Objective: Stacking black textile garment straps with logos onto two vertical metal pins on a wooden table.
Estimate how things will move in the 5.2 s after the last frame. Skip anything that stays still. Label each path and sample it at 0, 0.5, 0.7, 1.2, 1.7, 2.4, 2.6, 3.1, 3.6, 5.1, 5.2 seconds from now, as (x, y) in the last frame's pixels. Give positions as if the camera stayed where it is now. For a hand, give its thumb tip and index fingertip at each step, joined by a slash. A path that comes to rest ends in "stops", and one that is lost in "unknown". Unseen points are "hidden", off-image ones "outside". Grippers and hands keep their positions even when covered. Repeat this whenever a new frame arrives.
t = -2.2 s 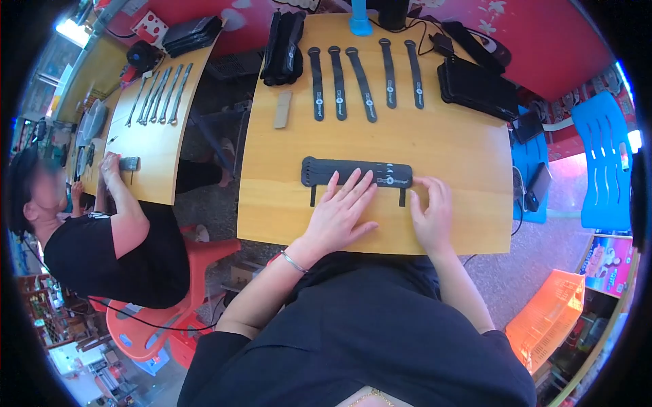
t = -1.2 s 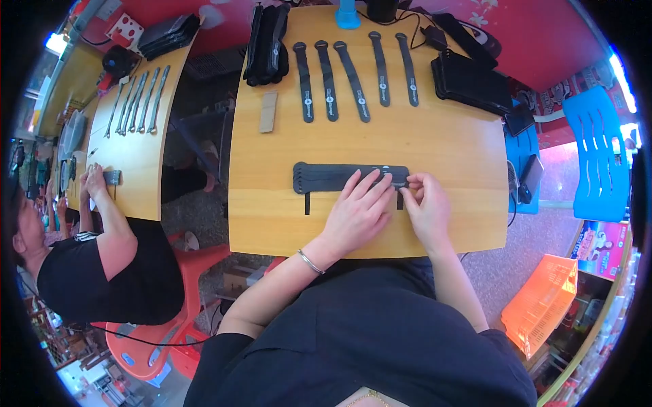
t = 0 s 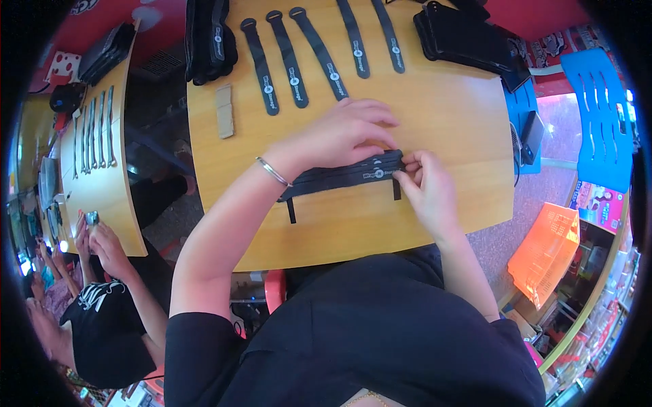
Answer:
right hand: (399, 174)/(411, 160) (403, 171)/(414, 161) (402, 172)/(414, 160) (403, 168)/(413, 160) (406, 168)/(415, 162) (400, 175)/(408, 167) (398, 172)/(409, 159) (393, 183)/(400, 181) (402, 172)/(405, 168) (403, 167)/(413, 159) (403, 167)/(413, 159)

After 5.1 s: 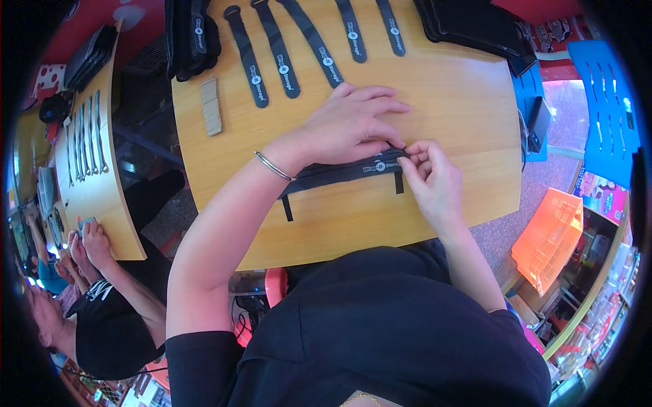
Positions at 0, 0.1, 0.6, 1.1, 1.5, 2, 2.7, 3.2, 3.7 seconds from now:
black strap with white logo: (341, 175) (341, 175) (342, 174) (342, 173) (344, 175) (330, 186) stops
left hand: (383, 143)/(398, 139) (383, 144)/(397, 140) (386, 150)/(396, 141) (385, 151)/(393, 140) (387, 154)/(393, 142) (351, 188)/(353, 144) (379, 208)/(364, 161) (377, 204)/(351, 151) (380, 243)/(374, 204)
right hand: (404, 159)/(415, 150) (404, 159)/(415, 150) (404, 159)/(418, 146) (402, 158)/(417, 144) (408, 158)/(418, 139) (401, 178)/(401, 153) (378, 197)/(393, 144) (397, 179)/(413, 139) (429, 166)/(449, 134)

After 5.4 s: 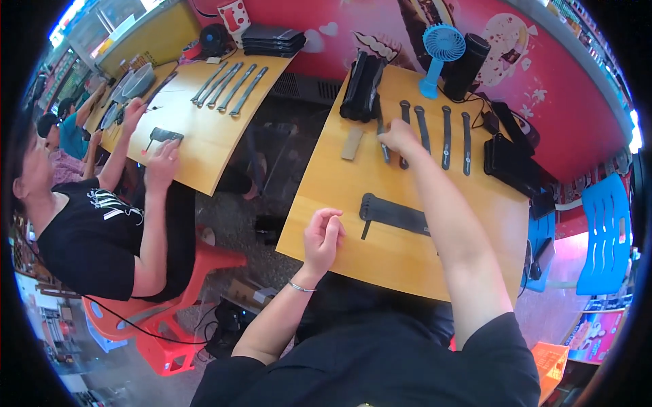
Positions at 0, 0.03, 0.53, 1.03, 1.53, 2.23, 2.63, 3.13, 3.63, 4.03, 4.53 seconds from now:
black strap with white logo: (381, 129) (386, 127) (406, 240) (414, 241) (405, 234) stops
left hand: (337, 214)/(342, 211) (336, 214)/(342, 211) (396, 224)/(401, 199) (382, 231)/(389, 224) (362, 221)/(364, 213) (357, 220)/(364, 211) (353, 217)/(359, 206) (353, 220)/(358, 201) stops
right hand: (390, 133)/(394, 128) (390, 133)/(394, 129) (434, 262)/(429, 257) (447, 252)/(447, 245) (443, 251)/(445, 245) (451, 248)/(456, 241) (448, 248)/(453, 242) stops

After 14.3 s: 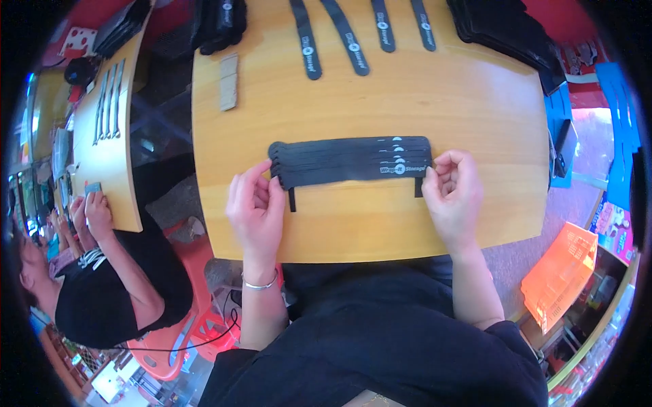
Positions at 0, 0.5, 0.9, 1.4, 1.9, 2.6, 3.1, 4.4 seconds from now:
left hand: (277, 178)/(272, 162) (263, 177)/(255, 161) (319, 195)/(310, 166) unknown
right hand: (432, 169)/(441, 159) (436, 162)/(445, 155) (454, 157)/(454, 153) (462, 164)/(450, 154) (449, 165)/(436, 159) (381, 196)/(391, 136) (396, 188)/(404, 134) (387, 201)/(397, 142)

